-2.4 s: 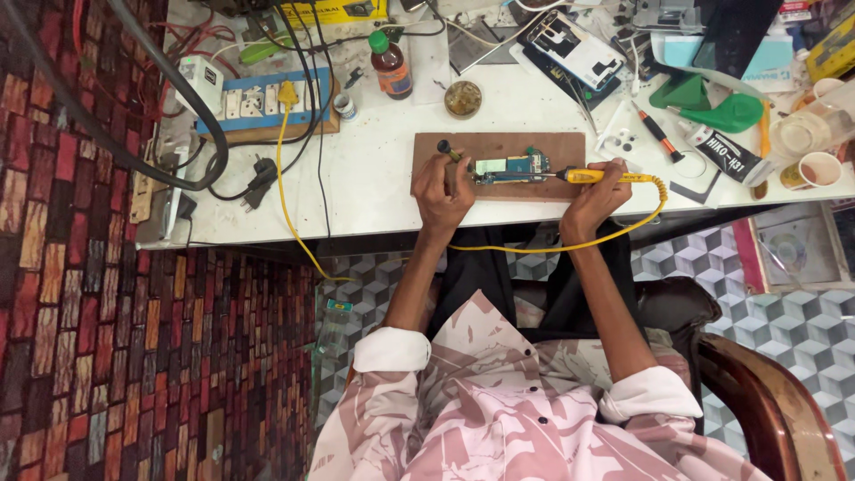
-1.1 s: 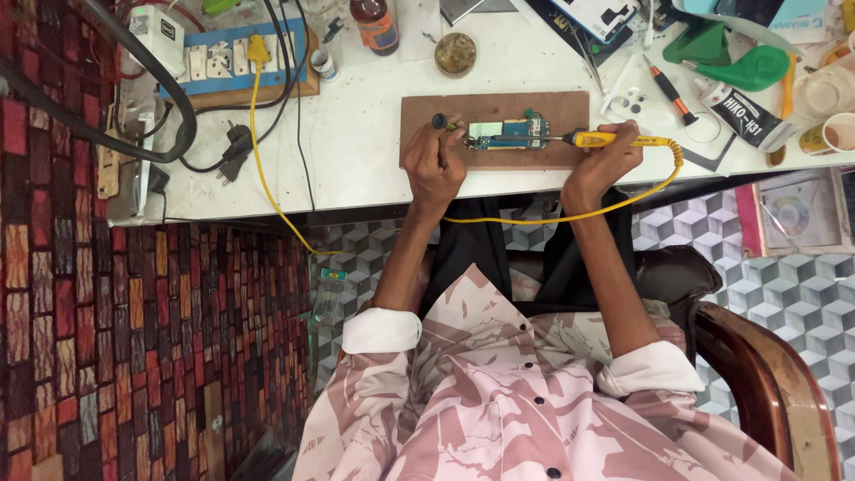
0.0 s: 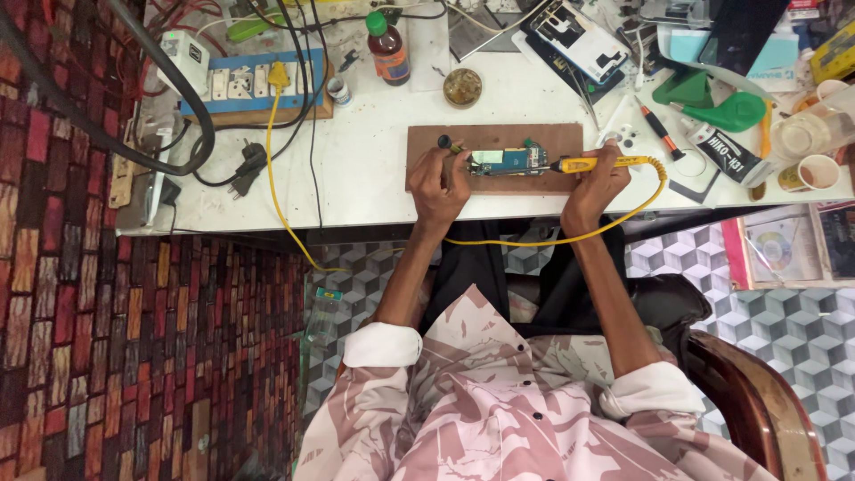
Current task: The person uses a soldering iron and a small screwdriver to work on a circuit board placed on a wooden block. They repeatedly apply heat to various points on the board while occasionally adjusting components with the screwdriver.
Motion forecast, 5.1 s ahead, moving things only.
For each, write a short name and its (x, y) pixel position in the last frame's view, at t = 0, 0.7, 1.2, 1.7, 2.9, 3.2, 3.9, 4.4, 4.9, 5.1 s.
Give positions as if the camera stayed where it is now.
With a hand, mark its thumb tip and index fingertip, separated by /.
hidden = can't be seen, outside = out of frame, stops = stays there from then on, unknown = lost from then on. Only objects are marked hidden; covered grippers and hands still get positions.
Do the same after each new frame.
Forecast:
yellow soldering iron: (576, 164) (569, 160) (564, 164) (583, 162) (589, 157) (599, 161) (597, 164) (576, 164) (575, 164) (569, 166)
right hand: (616, 142)/(587, 160) (603, 145)/(578, 162) (595, 138)/(572, 158) (625, 152)/(591, 158) (635, 154)/(600, 156) (648, 158)/(610, 162) (643, 159)/(608, 165) (615, 154)/(585, 158) (612, 150)/(587, 159) (607, 150)/(581, 161)

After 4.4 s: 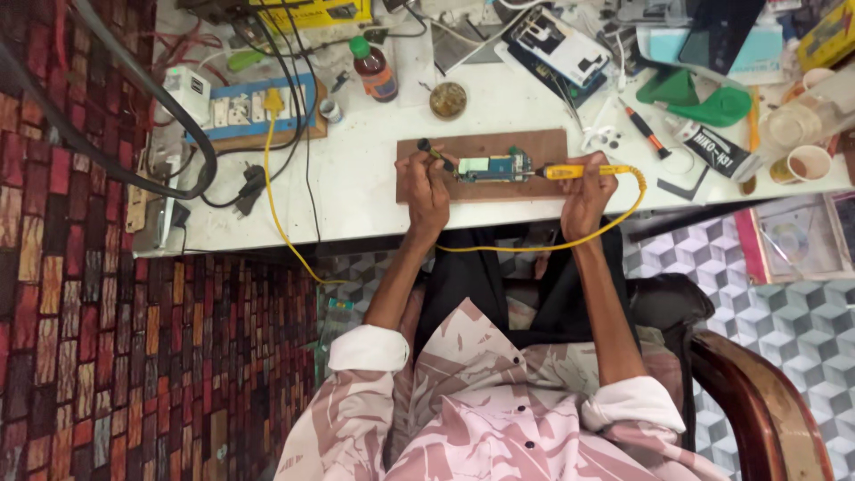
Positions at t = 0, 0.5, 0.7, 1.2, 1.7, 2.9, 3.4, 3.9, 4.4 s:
yellow soldering iron: (561, 171) (561, 171) (555, 173) (587, 168) (612, 183) (614, 183) (615, 172) (611, 170) (617, 163)
right hand: (598, 159)/(570, 165) (596, 155)/(573, 165) (590, 156)/(567, 168) (634, 160)/(603, 167) (656, 177)/(629, 184) (652, 175)/(635, 179) (661, 168)/(632, 167) (638, 161)/(631, 167) (645, 160)/(632, 161)

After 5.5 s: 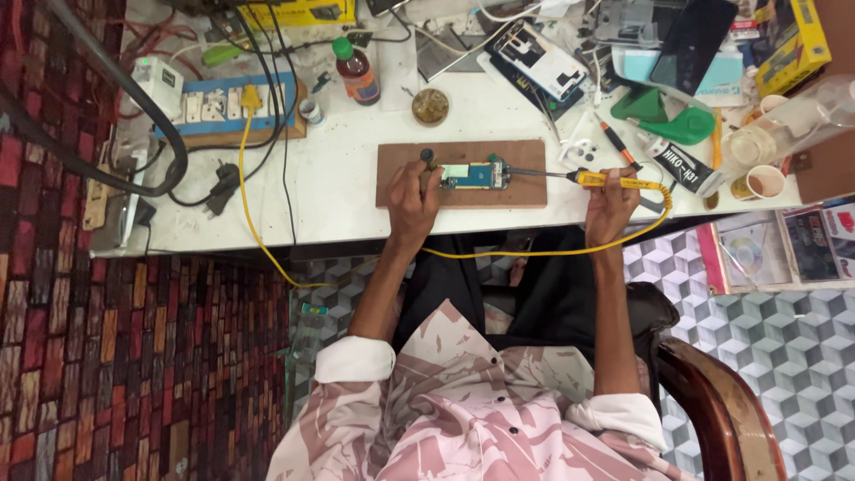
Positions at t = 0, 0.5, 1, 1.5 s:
yellow soldering iron: (592, 178) (593, 178) (600, 179) (610, 172)
small black and green screwdriver: (433, 166) (431, 164) (431, 166) (373, 164)
left hand: (438, 170)/(428, 163) (440, 170)/(429, 162) (438, 171)/(426, 164) (380, 171)/(379, 160)
right hand: (615, 170)/(610, 175) (622, 168)/(610, 176) (638, 172)/(614, 179) (646, 171)/(625, 175)

